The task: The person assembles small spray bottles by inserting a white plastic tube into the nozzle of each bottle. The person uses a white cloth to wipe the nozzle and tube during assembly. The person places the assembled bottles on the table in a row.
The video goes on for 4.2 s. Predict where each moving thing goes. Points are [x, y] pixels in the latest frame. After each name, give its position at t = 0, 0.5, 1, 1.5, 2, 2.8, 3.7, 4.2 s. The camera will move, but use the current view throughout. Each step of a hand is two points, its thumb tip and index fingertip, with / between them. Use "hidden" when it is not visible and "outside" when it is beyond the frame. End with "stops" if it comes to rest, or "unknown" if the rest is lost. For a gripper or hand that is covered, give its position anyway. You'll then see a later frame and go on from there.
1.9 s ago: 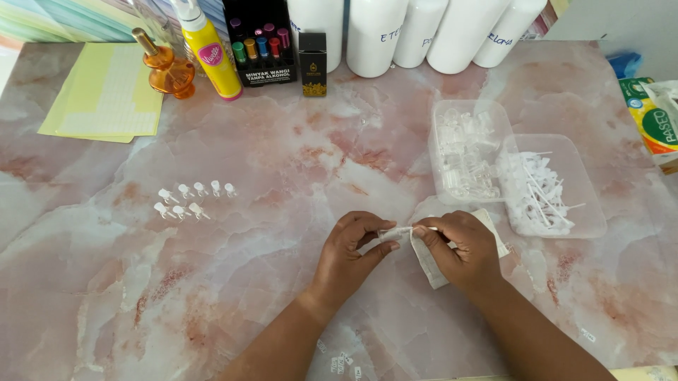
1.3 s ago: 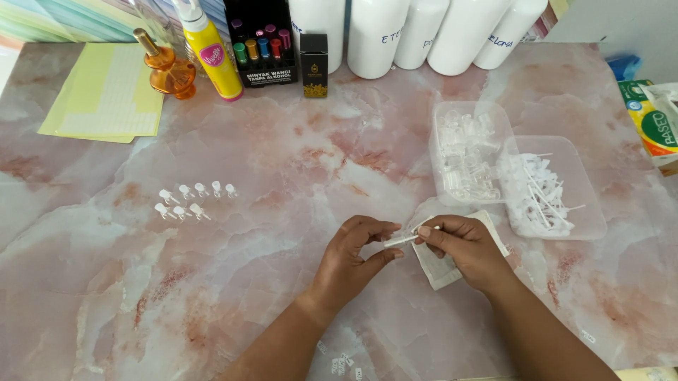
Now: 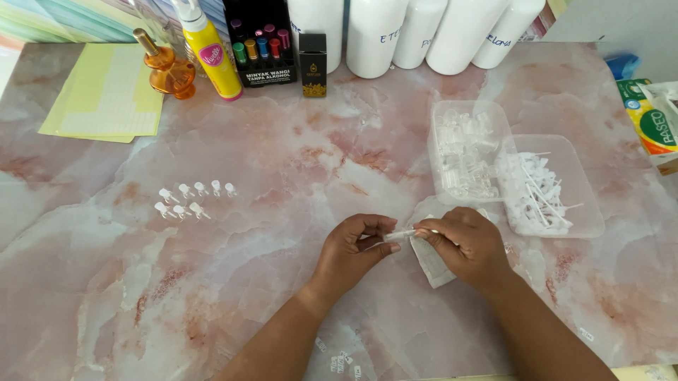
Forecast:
right hand: [423, 228]/[418, 224] [417, 231]/[410, 230] [419, 233]/[415, 226] [428, 217]/[422, 227] [431, 210]/[422, 219] [416, 222]/[411, 234] [419, 231]/[416, 232] [415, 234]/[412, 236]

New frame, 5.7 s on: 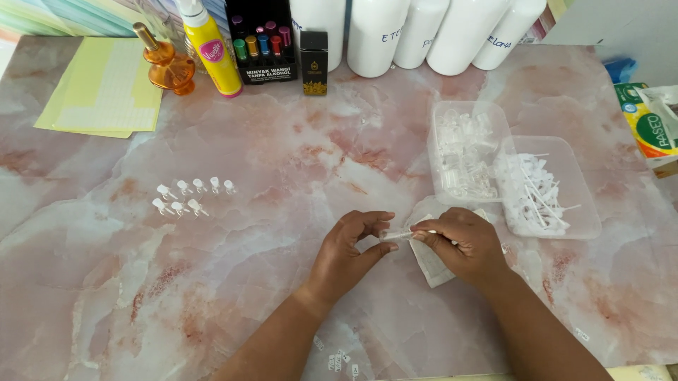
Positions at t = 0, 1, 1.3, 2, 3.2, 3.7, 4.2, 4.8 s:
thin white swab stick: [428, 233] [414, 242] [414, 235] [408, 234] [419, 227] [420, 230] [415, 245] [414, 236]
right hand: [418, 230]/[412, 226] [423, 243]/[417, 238] [422, 238]/[413, 228] [415, 231]/[409, 231] [426, 216]/[425, 229] [421, 224]/[422, 232] [424, 239]/[424, 245] [421, 232]/[421, 236]

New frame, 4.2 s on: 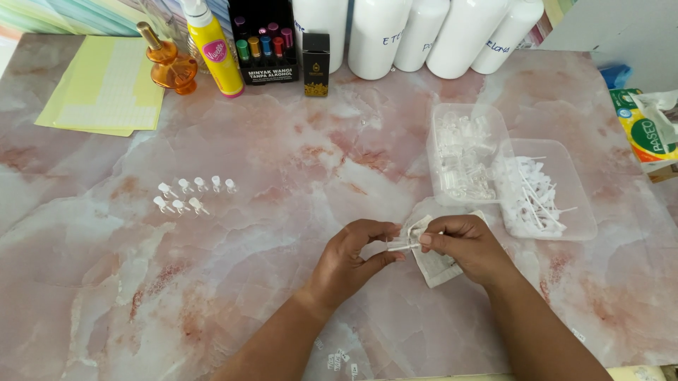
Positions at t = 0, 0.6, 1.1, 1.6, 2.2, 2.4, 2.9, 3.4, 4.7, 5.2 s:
right hand: [424, 239]/[424, 245] [422, 232]/[422, 236] [422, 241]/[415, 247] [428, 239]/[430, 247] [425, 234]/[429, 246] [430, 237]/[431, 249] [420, 233]/[418, 239] [427, 233]/[420, 231] [415, 232]/[411, 223] [409, 230]/[407, 238]

